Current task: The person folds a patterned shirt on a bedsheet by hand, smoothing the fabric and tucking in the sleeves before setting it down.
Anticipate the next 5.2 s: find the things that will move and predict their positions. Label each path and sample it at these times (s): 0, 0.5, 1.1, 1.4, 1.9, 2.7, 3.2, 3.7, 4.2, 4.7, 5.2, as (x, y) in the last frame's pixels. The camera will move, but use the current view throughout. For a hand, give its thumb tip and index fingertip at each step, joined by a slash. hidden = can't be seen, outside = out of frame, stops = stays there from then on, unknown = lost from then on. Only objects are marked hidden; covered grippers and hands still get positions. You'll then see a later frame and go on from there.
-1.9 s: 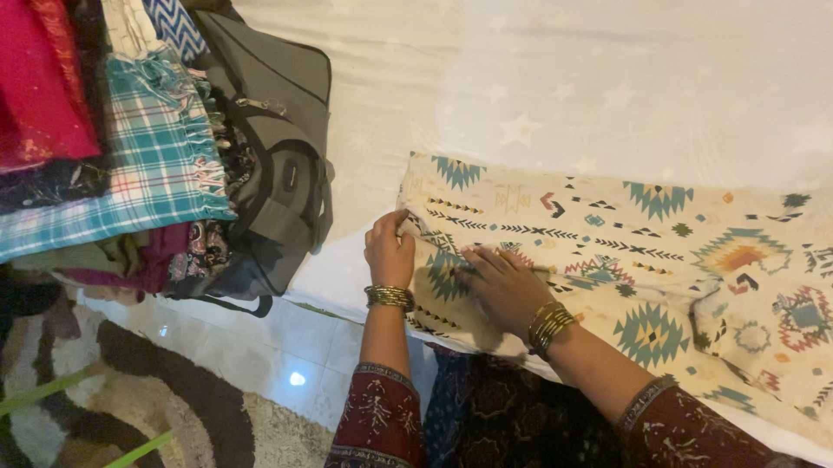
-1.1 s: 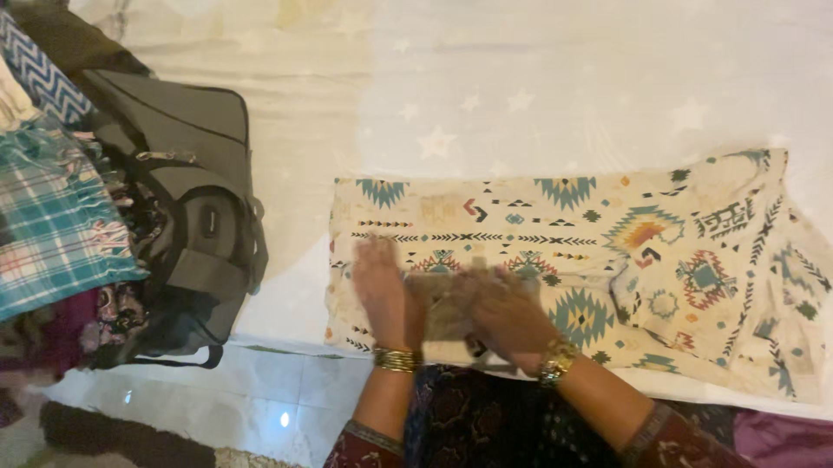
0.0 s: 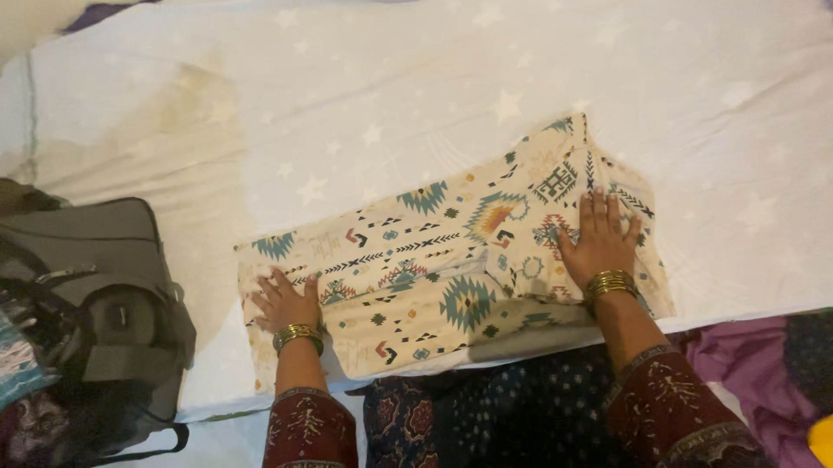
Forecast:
left hand: (314, 276)/(273, 268) (402, 269)/(373, 241) (323, 295)/(293, 274) (314, 296)/(277, 279) (448, 298)/(423, 260) (480, 301)/(499, 274) (499, 292)/(520, 263) (517, 280)/(522, 262) (487, 254)/(460, 236) (483, 258)/(462, 232) (574, 246)/(576, 235)
right hand: (560, 231)/(587, 194) (504, 254)/(515, 211) (565, 208)/(578, 174) (581, 216)/(599, 182) (500, 304)/(499, 259) (526, 310)/(521, 286) (589, 289)/(581, 268) (616, 206)/(606, 201) (573, 203)/(582, 187) (590, 203)/(595, 185) (593, 194)/(596, 189)

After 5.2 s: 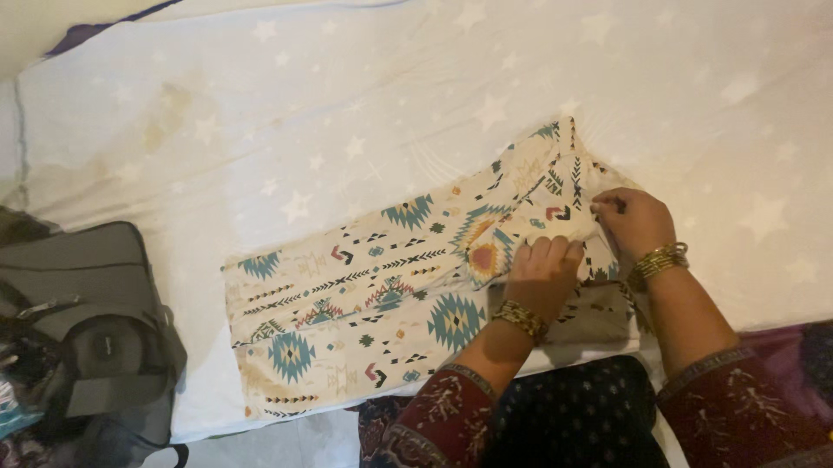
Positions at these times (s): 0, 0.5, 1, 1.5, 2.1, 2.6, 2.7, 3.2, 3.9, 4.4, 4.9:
left hand: (572, 266)/(573, 255) (550, 215)/(543, 213) (575, 229)/(564, 225) (594, 252)/(586, 242) (520, 309)/(509, 259) (517, 312)/(508, 263) (517, 315)/(507, 266) (513, 317)/(505, 272) (581, 323)/(592, 291) (596, 282)/(599, 274) (582, 287)/(582, 277)
right hand: (596, 207)/(600, 201) (570, 140)/(572, 151) (561, 123)/(568, 112) (577, 109)/(581, 102) (534, 253)/(538, 211) (537, 252)/(545, 208) (543, 258)/(551, 215) (615, 266)/(623, 230) (624, 281)/(624, 263) (624, 275)/(624, 261) (616, 269)/(619, 248)

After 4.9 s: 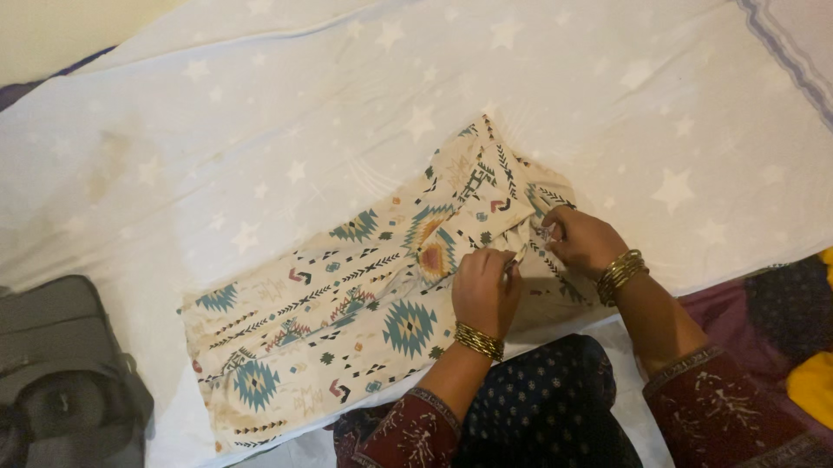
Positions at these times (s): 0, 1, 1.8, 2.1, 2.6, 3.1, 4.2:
left hand: (514, 267)/(511, 258) (547, 298)/(540, 289) (421, 273)/(418, 254) (390, 239)/(384, 234) (390, 221)/(371, 198) (446, 308)/(463, 282) (430, 328)/(424, 314)
right hand: (548, 246)/(549, 226) (541, 223)/(531, 212) (487, 187)/(483, 185) (451, 157)/(449, 157) (505, 203)/(498, 187) (540, 262)/(551, 263) (489, 220)/(495, 221)

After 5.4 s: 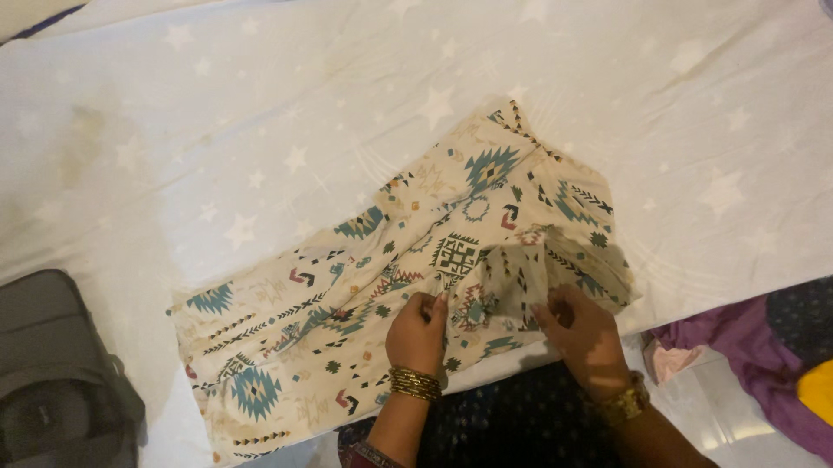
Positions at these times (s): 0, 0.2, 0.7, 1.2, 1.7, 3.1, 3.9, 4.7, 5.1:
left hand: (444, 295)/(434, 307) (448, 289)/(434, 296) (431, 277)/(420, 278) (431, 275)/(422, 262) (428, 261)/(422, 247) (438, 246)/(423, 245) (480, 320)/(462, 276) (495, 324)/(474, 267) (493, 318)/(473, 262)
right hand: (536, 308)/(549, 312) (544, 334)/(539, 340) (523, 360)/(508, 358) (502, 375)/(495, 374) (584, 275)/(578, 264) (593, 279)/(603, 264) (620, 289)/(624, 272) (540, 302)/(556, 250) (538, 293)/(552, 245)

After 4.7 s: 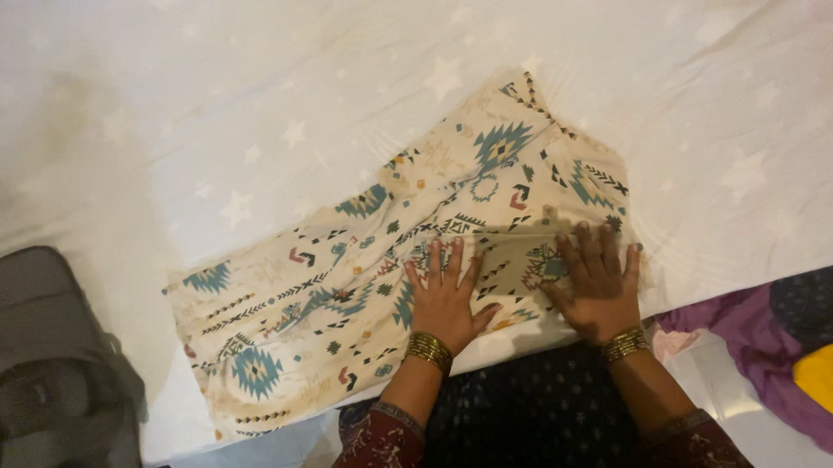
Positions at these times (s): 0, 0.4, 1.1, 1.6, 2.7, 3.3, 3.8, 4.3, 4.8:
cream shirt with teal geometric pattern: (411, 269) (411, 269) (408, 270) (395, 266) (409, 276) (404, 274) (415, 279) (409, 272) (409, 272)
left hand: (498, 309)/(478, 252) (496, 303)/(477, 247) (391, 205)/(363, 189) (387, 152)/(364, 139) (436, 301)/(407, 265) (381, 293)/(376, 283) (364, 327)/(358, 304) (276, 344)/(237, 325) (257, 346)/(211, 339)
right hand: (544, 288)/(562, 235) (541, 280)/(557, 232) (498, 146)/(517, 108) (480, 98)/(489, 52) (522, 225)/(529, 195) (609, 235)/(605, 222) (621, 262)/(610, 254) (494, 320)/(482, 283) (517, 357)/(508, 342)

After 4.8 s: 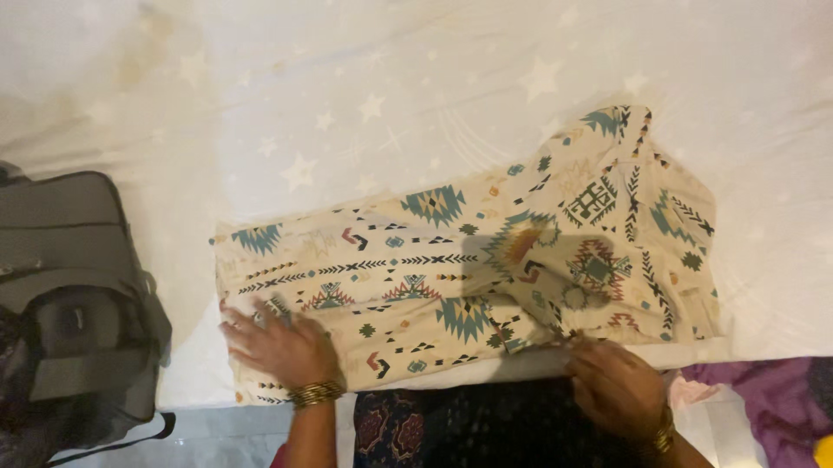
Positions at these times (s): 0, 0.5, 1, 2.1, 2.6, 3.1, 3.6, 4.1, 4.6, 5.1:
left hand: (296, 315)/(253, 300) (574, 350)/(578, 317) (553, 351)/(557, 343) (542, 325)/(523, 329) (495, 300)/(490, 303) (482, 296)/(477, 296) (520, 287)/(507, 239) (522, 290)/(505, 240) (511, 281)/(504, 234) (521, 283)/(506, 235)
right hand: (569, 384)/(562, 367) (664, 318)/(687, 315) (717, 310)/(712, 333) (534, 197)/(542, 209) (509, 184)/(517, 196) (537, 187)/(540, 198) (532, 290)/(518, 247) (567, 229)/(579, 186) (521, 309)/(526, 265) (576, 258)/(586, 214)

